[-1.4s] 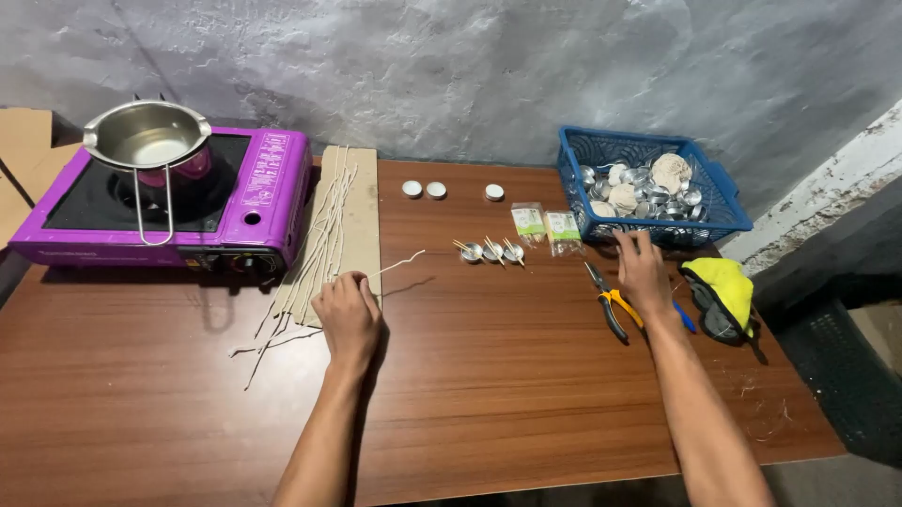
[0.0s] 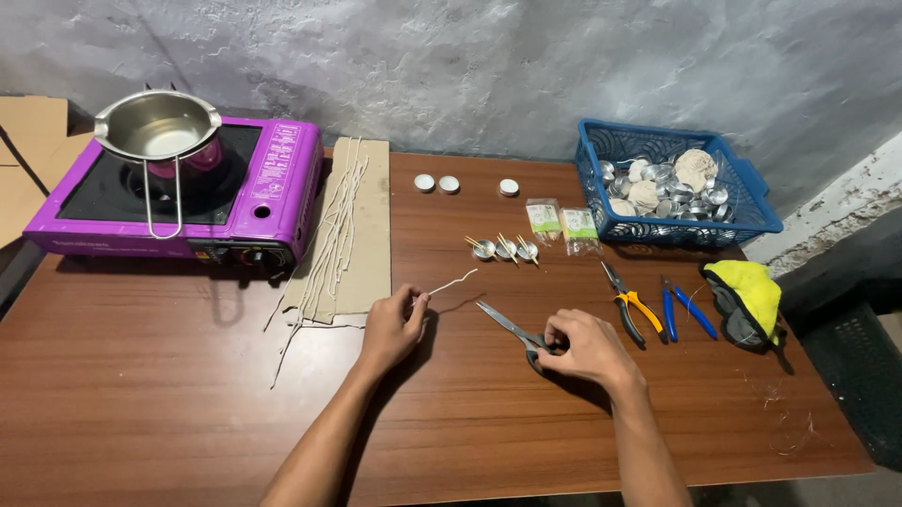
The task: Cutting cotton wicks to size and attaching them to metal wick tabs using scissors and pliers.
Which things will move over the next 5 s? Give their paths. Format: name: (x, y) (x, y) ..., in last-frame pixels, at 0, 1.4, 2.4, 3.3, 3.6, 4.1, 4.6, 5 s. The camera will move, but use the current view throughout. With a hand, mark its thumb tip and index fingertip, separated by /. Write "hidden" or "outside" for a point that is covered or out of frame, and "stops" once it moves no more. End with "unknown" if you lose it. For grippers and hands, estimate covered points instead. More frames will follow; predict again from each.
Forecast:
black-handled scissors: (523, 337) (519, 307) (492, 323) (493, 326) stops
left hand: (426, 300)/(424, 301) (423, 289)/(426, 289) (442, 301)/(448, 303) stops
right hand: (536, 355)/(556, 347) (498, 342)/(501, 337) (480, 343)/(489, 360) (479, 349)/(498, 368) (477, 349)/(502, 374) stops

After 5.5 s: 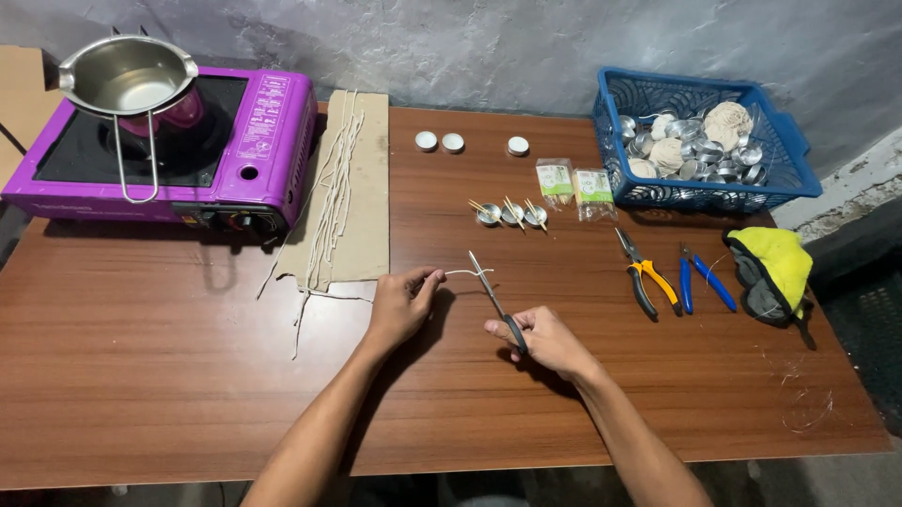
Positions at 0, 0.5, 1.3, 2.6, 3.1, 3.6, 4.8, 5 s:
black-handled scissors: (499, 307) (504, 303) (578, 268) (582, 277) (577, 273) (578, 286) stops
long cotton wick: (402, 292) (392, 285) (347, 265) (354, 277) stops
short piece of cotton wick: hidden (442, 243) (442, 243) (442, 243) (462, 263) stops
left hand: (440, 276)/(445, 274) (432, 271)/(433, 271) (374, 257)/(377, 238) (426, 250)/(434, 242) (455, 265)/(448, 267) stops
right hand: (483, 329)/(513, 352) (490, 328)/(513, 343) (552, 289)/(578, 287) (578, 280)/(592, 278) (573, 275)/(584, 274) (579, 234)/(557, 213) (565, 224)/(555, 204) (558, 228)/(553, 205)

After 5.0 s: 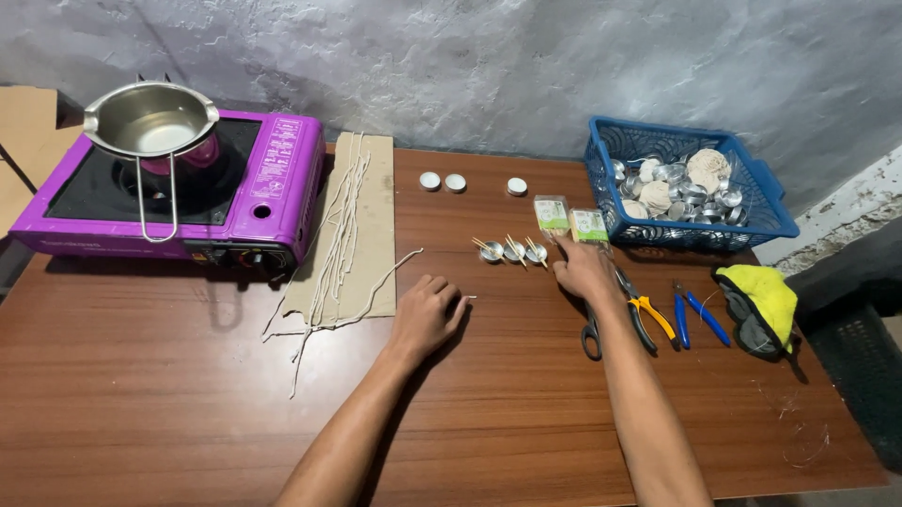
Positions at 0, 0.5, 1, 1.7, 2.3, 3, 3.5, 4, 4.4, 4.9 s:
pair of wooden toothpicks: hidden hidden (561, 237) (562, 246) (563, 244) (562, 242) (564, 243) (564, 244) (567, 241) (540, 291)
right hand: (560, 265)/(554, 242) (563, 266)/(564, 255) (563, 265)/(563, 250) (564, 263)/(559, 247) (564, 256)/(571, 256) (574, 254)/(571, 254) (569, 258)/(568, 261) (572, 255)/(570, 256) (568, 258)/(572, 258) (547, 312)/(553, 304)

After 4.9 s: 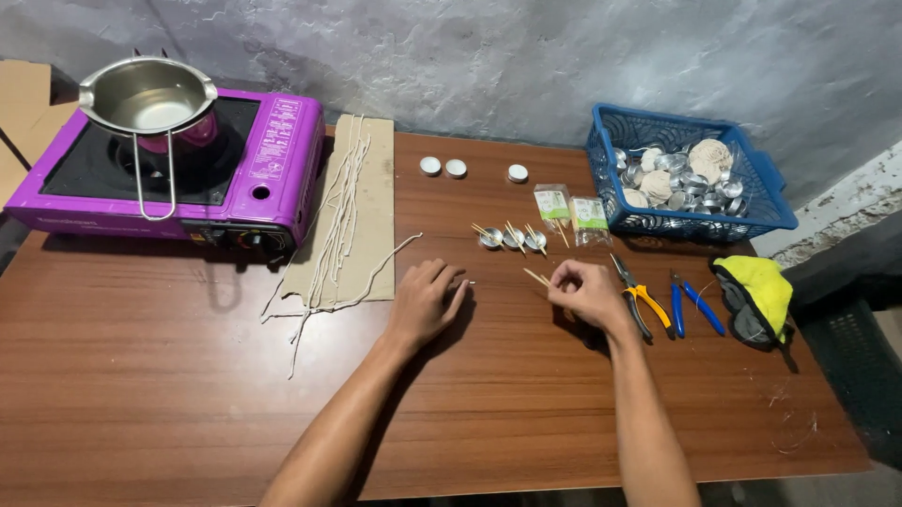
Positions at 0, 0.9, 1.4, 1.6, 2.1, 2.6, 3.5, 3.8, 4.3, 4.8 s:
short piece of cotton wick: (469, 282) (469, 282) (469, 282) (469, 282) (469, 282) (469, 282) (469, 282) (499, 290) hidden hidden
pair of wooden toothpicks: (540, 279) (502, 327) (493, 321) (493, 320) (489, 318) (491, 304) (460, 255) (480, 278) (491, 301) (491, 300)
left hand: (466, 283)/(462, 275) (479, 328)/(473, 323) (479, 323)/(474, 320) (480, 324)/(476, 321) (479, 321)/(476, 320) (480, 307)/(479, 303) (445, 269)/(446, 266) (462, 285)/(462, 282) (473, 302)/(474, 299) (477, 306)/(478, 302)
right hand: (546, 300)/(552, 293) (509, 339)/(516, 330) (503, 323)/(502, 320) (500, 322)/(500, 319) (495, 322)/(496, 318) (505, 306)/(500, 304) (492, 304)/(481, 284) (503, 304)/(502, 296) (508, 304)/(506, 296) (507, 300)/(506, 304)

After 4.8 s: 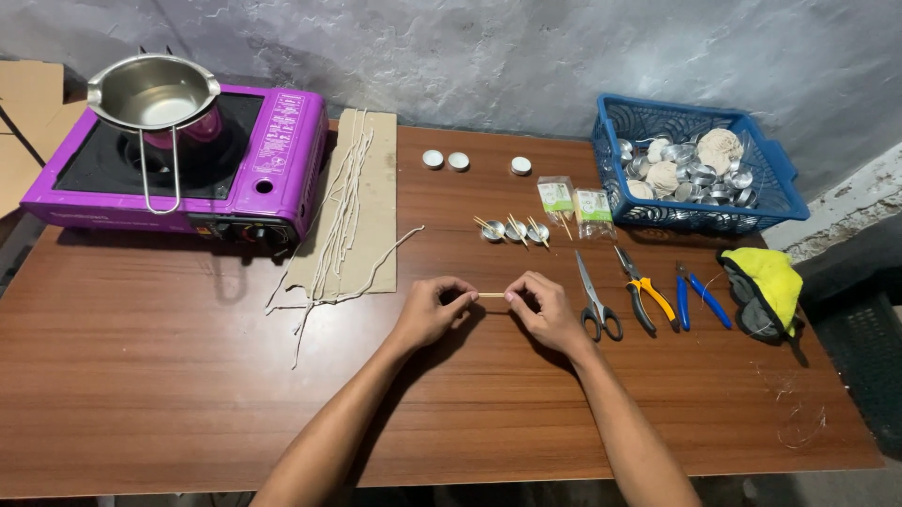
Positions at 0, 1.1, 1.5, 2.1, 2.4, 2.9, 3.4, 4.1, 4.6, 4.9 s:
short piece of cotton wick: hidden (512, 279) (512, 280) (511, 282) (505, 285) (494, 292) stops
right hand: (507, 294)/(506, 298) (521, 282)/(516, 281) (522, 280)/(516, 279) (515, 283)/(512, 283) (510, 287)/(508, 287) (500, 299)/(495, 294) (498, 302)/(498, 287) (498, 299)/(491, 290) stops

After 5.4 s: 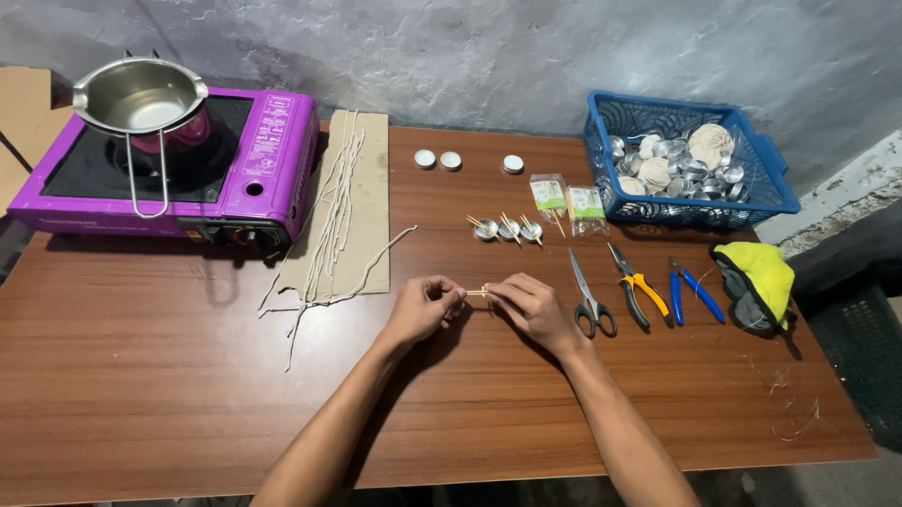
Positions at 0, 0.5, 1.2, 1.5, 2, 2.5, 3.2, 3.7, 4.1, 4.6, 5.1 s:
left hand: (460, 294)/(464, 298) (461, 295)/(464, 298) (475, 304)/(487, 288) (474, 305)/(479, 298) (475, 306)/(475, 309) (474, 309)/(474, 314) (475, 309)/(477, 303) (472, 311)/(476, 309) stops

